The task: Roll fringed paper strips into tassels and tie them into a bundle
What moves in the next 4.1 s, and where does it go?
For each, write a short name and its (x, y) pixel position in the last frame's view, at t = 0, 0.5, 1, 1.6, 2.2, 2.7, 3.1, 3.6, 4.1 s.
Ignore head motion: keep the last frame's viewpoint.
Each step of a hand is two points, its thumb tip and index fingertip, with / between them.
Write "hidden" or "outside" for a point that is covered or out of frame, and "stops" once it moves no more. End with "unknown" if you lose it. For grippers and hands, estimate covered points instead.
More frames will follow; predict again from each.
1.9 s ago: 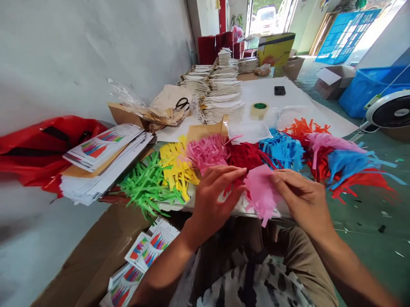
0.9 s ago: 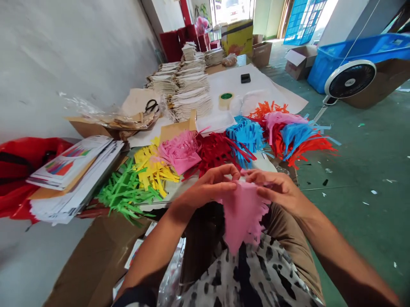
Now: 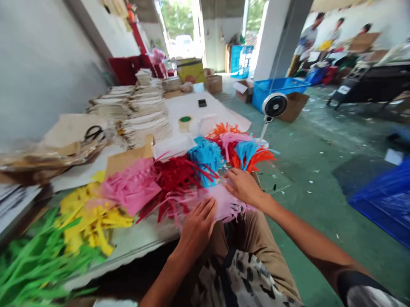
left hand: (213, 217)/(222, 202) (213, 214)/(220, 209) (205, 214)/(209, 213) (201, 204)/(201, 211) (201, 205)/(196, 215) (200, 205)/(196, 213) (215, 209)/(217, 194) (232, 225)/(230, 204) (214, 228)/(217, 209)
right hand: (226, 184)/(226, 179) (230, 211)/(222, 209) (235, 206)/(226, 204) (226, 197)/(232, 200) (226, 195)/(234, 199) (225, 195)/(235, 197) (226, 194)/(233, 196) (262, 180)/(256, 173) (234, 216)/(225, 201)

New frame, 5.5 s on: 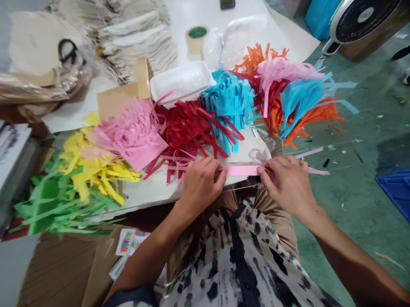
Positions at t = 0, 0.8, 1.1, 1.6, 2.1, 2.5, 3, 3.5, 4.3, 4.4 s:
left hand: (225, 169)/(219, 174) (217, 159)/(211, 161) (253, 193)/(253, 173) (247, 191)/(251, 173) (228, 176)/(231, 176) (241, 171)/(240, 170) (239, 168)/(236, 169) (225, 166)/(218, 170) (208, 163)/(196, 163) (205, 159)/(202, 150)
right hand: (260, 169)/(263, 172) (258, 182)/(246, 172) (257, 181)/(250, 172) (259, 187)/(251, 173) (256, 176)/(249, 169) (254, 172)/(250, 168) (255, 169)/(254, 168) (259, 163)/(262, 165) (262, 172)/(251, 170) (261, 173)/(252, 170)

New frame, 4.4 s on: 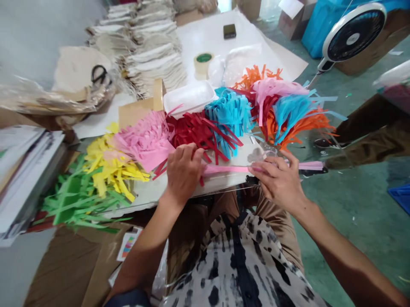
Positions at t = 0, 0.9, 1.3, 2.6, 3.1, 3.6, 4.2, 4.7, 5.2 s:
pink fringed paper strip: (236, 169) (243, 170) (243, 170) (238, 169) (247, 170) (246, 169) (238, 169) (236, 175) (226, 225)
left hand: (208, 162)/(205, 154) (236, 171)/(237, 172) (239, 170)/(235, 170) (223, 168)/(221, 170) (225, 175)/(236, 170) (231, 177)/(240, 171) (232, 174)/(232, 171) (233, 177)/(236, 176) (229, 205)/(227, 206)
right hand: (258, 175)/(250, 173) (252, 173)/(250, 172) (249, 172)/(249, 170) (253, 167)/(258, 168) (266, 165)/(267, 164) (260, 179)/(247, 166) (245, 170)/(245, 170) (245, 177)/(237, 173) (228, 192)/(225, 194)

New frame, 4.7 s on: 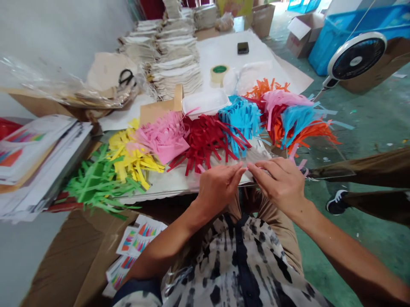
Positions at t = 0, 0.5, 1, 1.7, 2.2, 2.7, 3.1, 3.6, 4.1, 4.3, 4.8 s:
pink fringed paper strip: (246, 169) (237, 206) (212, 215) (182, 195) (178, 182) (190, 190) (198, 188) (203, 194) (208, 194) (210, 194) (222, 199)
left hand: (243, 170)/(245, 171) (242, 189)/(239, 192) (223, 185)/(221, 190) (187, 168)/(188, 169) (182, 159)/(185, 163) (195, 167)/(197, 171) (209, 177)/(210, 179) (218, 183)/(218, 185) (222, 183)/(222, 186) (224, 183)/(224, 186) (232, 181)/(230, 180)
right hand: (254, 171)/(247, 167) (241, 179)/(238, 181) (219, 178)/(219, 182) (203, 114)/(203, 117) (208, 105)/(209, 104) (197, 161)/(197, 163) (211, 170)/(211, 172) (222, 175)/(221, 177) (224, 178)/(223, 180) (227, 179)/(226, 182) (236, 173)/(235, 177)

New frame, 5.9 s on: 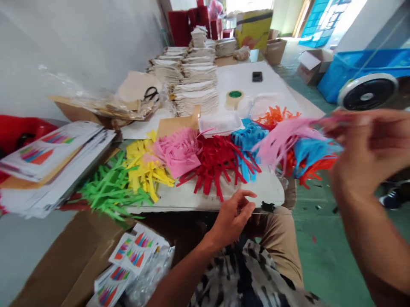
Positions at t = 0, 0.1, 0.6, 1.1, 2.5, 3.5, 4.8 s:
pink fringed paper strip: (291, 136) (313, 103) hidden hidden hidden hidden hidden
yellow fringed paper strip: hidden hidden hidden (132, 167) (132, 167) (114, 168) (107, 163)
left hand: (255, 203)/(257, 200) (250, 206)/(253, 204) (156, 185)/(161, 184) (140, 181)/(139, 172) (126, 186)/(133, 177) (129, 181)/(142, 166) (124, 183)/(112, 170)
right hand: (362, 117)/(347, 112) (361, 115)/(347, 102) (256, 155)/(258, 152) (93, 259)/(111, 257) (144, 149)/(144, 146) (120, 149)/(124, 157) (105, 150)/(106, 153)

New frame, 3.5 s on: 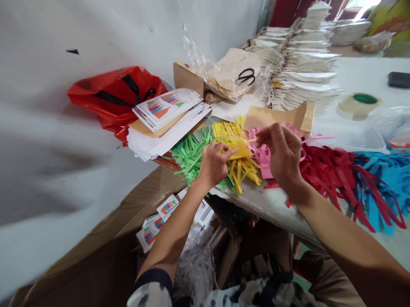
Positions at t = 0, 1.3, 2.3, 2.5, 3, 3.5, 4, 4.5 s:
yellow fringed paper strip: (236, 145) (238, 138) (386, 176) (383, 219) (345, 216) (390, 267) (390, 265) (379, 251)
left hand: (221, 159)/(237, 149) (223, 161)/(223, 145) outside/(353, 156) unknown
right hand: (263, 129)/(253, 138) (251, 125)/(249, 128) unknown

